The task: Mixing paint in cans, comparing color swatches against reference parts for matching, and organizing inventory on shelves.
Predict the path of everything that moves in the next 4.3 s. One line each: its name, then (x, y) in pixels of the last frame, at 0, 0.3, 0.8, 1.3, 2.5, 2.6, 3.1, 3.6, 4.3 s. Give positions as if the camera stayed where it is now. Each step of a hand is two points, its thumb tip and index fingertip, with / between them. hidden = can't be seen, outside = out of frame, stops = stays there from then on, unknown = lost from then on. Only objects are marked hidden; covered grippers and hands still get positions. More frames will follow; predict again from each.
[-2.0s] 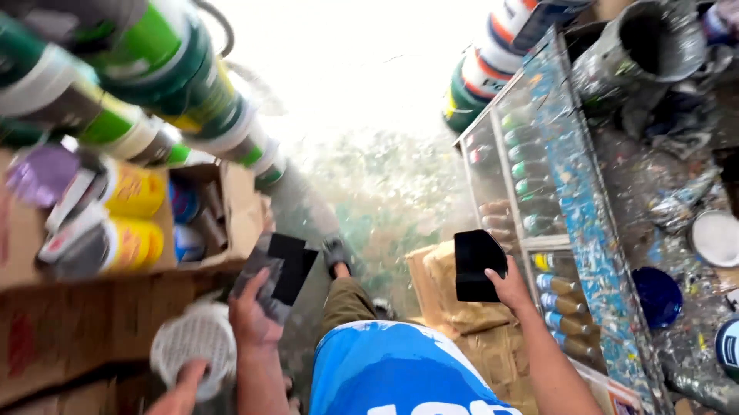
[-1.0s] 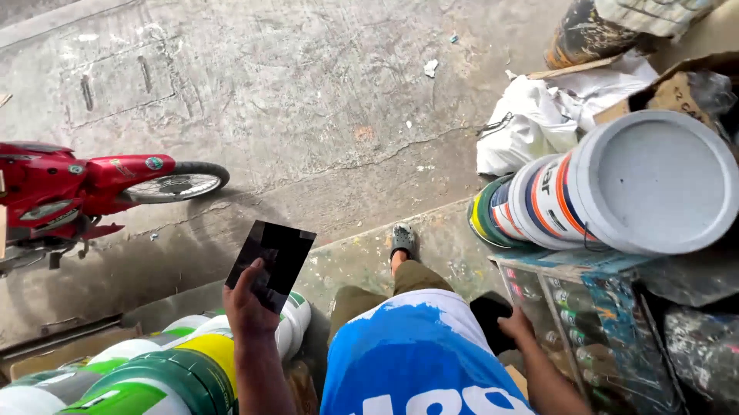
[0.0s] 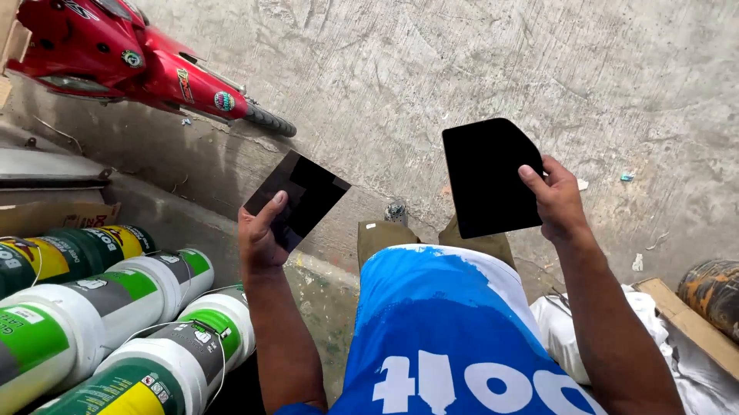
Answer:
gray swatch card with black paint: (297, 199) (359, 145) (389, 141) (416, 105) (550, 13) (555, 18) (564, 36) (574, 44) (580, 39)
glossy black fuel door panel: (493, 178) (474, 94) (433, 68) (401, 49) (451, 23) (452, 28) (450, 38) (447, 47) (445, 47)
left hand: (280, 193)/(276, 181) (348, 139)/(340, 131) (380, 139)/(362, 131) (405, 110)/(382, 108) (546, 13)/(500, 45) (555, 17)/(508, 50) (567, 38)/(519, 72) (581, 49)/(535, 91) (587, 40)/(540, 83)
right hand: (522, 160)/(523, 161) (493, 68)/(492, 69) (434, 34)/(439, 39) (385, 20)/(393, 17) (421, 3)/(423, 3) (420, 6)/(422, 7) (413, 19)/(416, 17) (409, 27)/(412, 27) (407, 28)/(410, 27)

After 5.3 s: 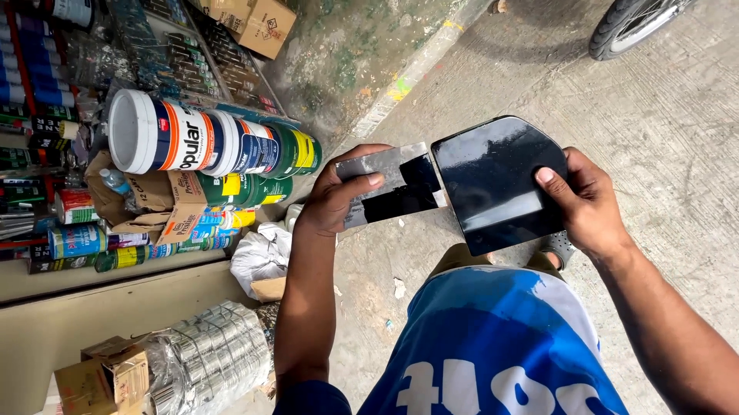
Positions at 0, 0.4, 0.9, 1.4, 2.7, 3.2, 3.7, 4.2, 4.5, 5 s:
gray swatch card with black paint: (390, 184) (399, 181) (397, 183) (393, 189) (385, 186) (382, 185) (375, 187) (353, 198) (353, 198) (460, 189)
glossy black fuel door panel: (500, 183) (507, 185) (502, 188) (499, 192) (489, 189) (486, 186) (485, 178) (456, 176) (454, 183) (554, 224)
left hand: (379, 179)/(391, 150) (390, 175)/(404, 148) (389, 178)/(402, 150) (385, 183)/(398, 156) (378, 180)/(387, 152) (375, 178)/(384, 152) (366, 184)/(375, 153) (343, 195)/(347, 162) (340, 192)/(344, 160) (453, 178)/(469, 158)
right hand: (543, 170)/(546, 178) (552, 175)/(554, 183) (547, 176)/(551, 187) (543, 180)/(546, 188) (531, 175)/(535, 185) (528, 171)/(530, 180) (526, 166)/(530, 172) (497, 159)/(500, 164) (496, 163)/(499, 168) (600, 224)/(600, 233)

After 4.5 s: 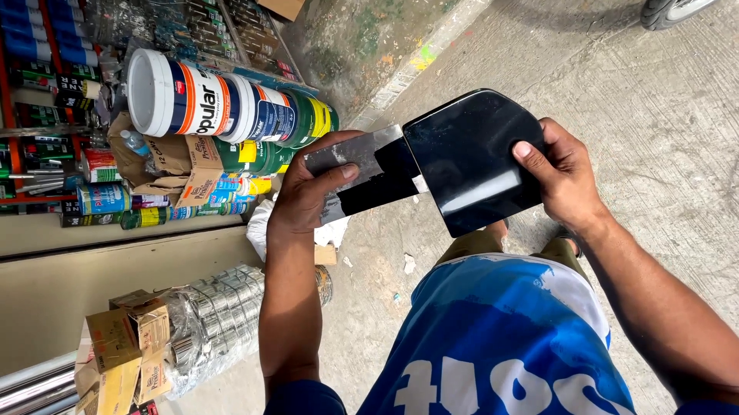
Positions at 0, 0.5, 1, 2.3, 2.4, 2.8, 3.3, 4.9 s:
gray swatch card with black paint: (365, 173) (479, 169) (569, 188) (546, 188) (544, 188) (545, 187) (541, 187) hidden
glossy black fuel door panel: (473, 161) (579, 212) (630, 261) (607, 254) (607, 254) (607, 253) (602, 251) (414, 222)
left hand: (352, 166)/(357, 132) (472, 157)/(492, 135) (573, 175)/(594, 162) (548, 175)/(569, 163) (547, 175)/(568, 162) (546, 173)/(567, 160) (542, 173)/(562, 160) unknown
right hand: (522, 143)/(524, 148) (630, 215)/(628, 225) (681, 280)/(675, 297) (658, 270)/(652, 281) (657, 269)/(651, 281) (658, 267)/(652, 279) (654, 265)/(648, 278) (425, 197)/(412, 183)

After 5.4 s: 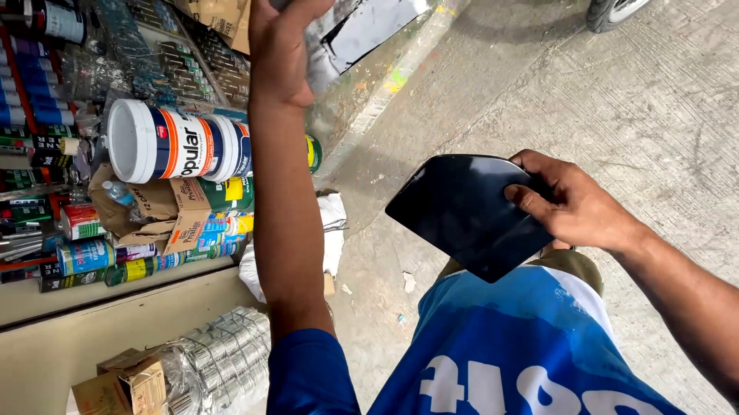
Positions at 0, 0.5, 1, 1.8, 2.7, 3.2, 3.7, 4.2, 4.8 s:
gray swatch card with black paint: (352, 29) (393, 145) (413, 160) (403, 151) (359, 161) (365, 153) (407, 146) (568, 113) outside
glossy black fuel door panel: (471, 213) (524, 157) (528, 154) (517, 147) (477, 130) (488, 125) (522, 140) (652, 178) outside
left hand: (328, 2)/outside (381, 138)/(392, 105) (401, 155)/(412, 124) (392, 147)/(403, 115) (346, 159)/(351, 123) (355, 148)/(360, 111) (397, 140)/(407, 111) (569, 99)/(590, 86) outside
right hand: (508, 190)/(506, 196) (577, 143)/(576, 146) (583, 147)/(588, 155) (572, 136)/(574, 144) (527, 111)/(529, 111) (542, 107)/(544, 108) (576, 125)/(581, 133) (715, 186)/(717, 195) outside

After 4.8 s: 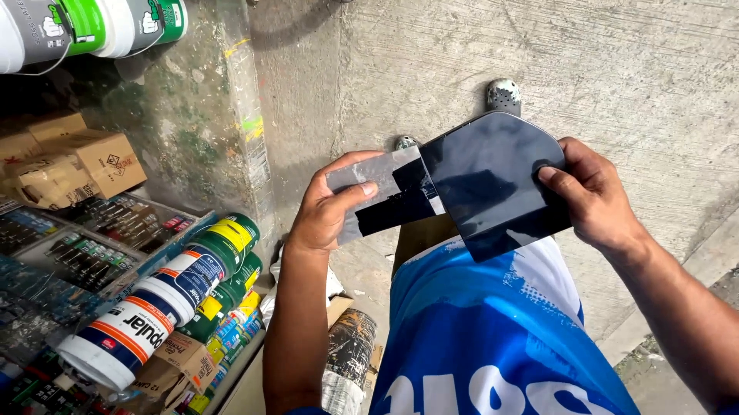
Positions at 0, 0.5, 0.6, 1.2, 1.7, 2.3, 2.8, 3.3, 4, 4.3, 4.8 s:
gray swatch card with black paint: (383, 194) (389, 188) (387, 191) (338, 247) (321, 285) (324, 297) (322, 299) (318, 299) (316, 297) (314, 297) (306, 297)
glossy black fuel door panel: (495, 184) (499, 175) (498, 176) (454, 190) (426, 214) (421, 227) (421, 228) (417, 226) (411, 226) (409, 226) (403, 222)
left hand: (374, 187)/(387, 157) (379, 179)/(390, 149) (377, 183)/(387, 154) (322, 247)/(331, 210) (307, 287)/(308, 250) (310, 300)/(309, 262) (309, 300)/(308, 265) (304, 301)/(297, 266) (303, 300)/(301, 266) (300, 299)/(297, 265) (294, 300)/(291, 264)
right hand: (545, 169)/(550, 177) (550, 158)/(554, 165) (548, 157)/(551, 164) (495, 166)/(504, 174) (456, 185)/(462, 191) (452, 200)/(457, 205) (451, 200)/(454, 205) (447, 199)/(453, 204) (441, 196)/(448, 201) (438, 196)/(446, 200) (430, 191)/(425, 188)

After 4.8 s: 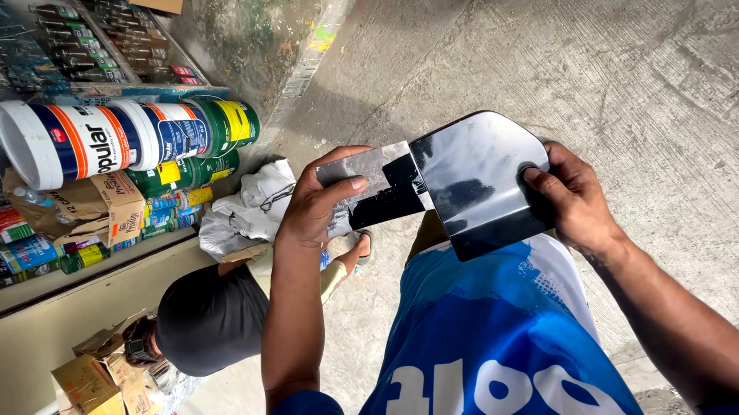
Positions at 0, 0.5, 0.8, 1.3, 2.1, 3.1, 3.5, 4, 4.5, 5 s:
gray swatch card with black paint: (372, 189) (333, 178) (260, 150) (128, 115) (9, 21) outside outside (30, 48) outside outside
glossy black fuel door panel: (480, 184) (429, 164) (322, 127) (151, 72) outside outside outside outside outside outside
left hand: (363, 183)/(375, 151) (316, 171)/(328, 143) (235, 145)/(246, 119) (94, 113)/(94, 88) outside outside outside/(4, 40) (24, 45)/(36, 57) outside outside
right hand: (529, 171)/(523, 167) (484, 148)/(491, 156) (377, 109)/(385, 114) (209, 44)/(206, 44) outside outside outside outside outside outside

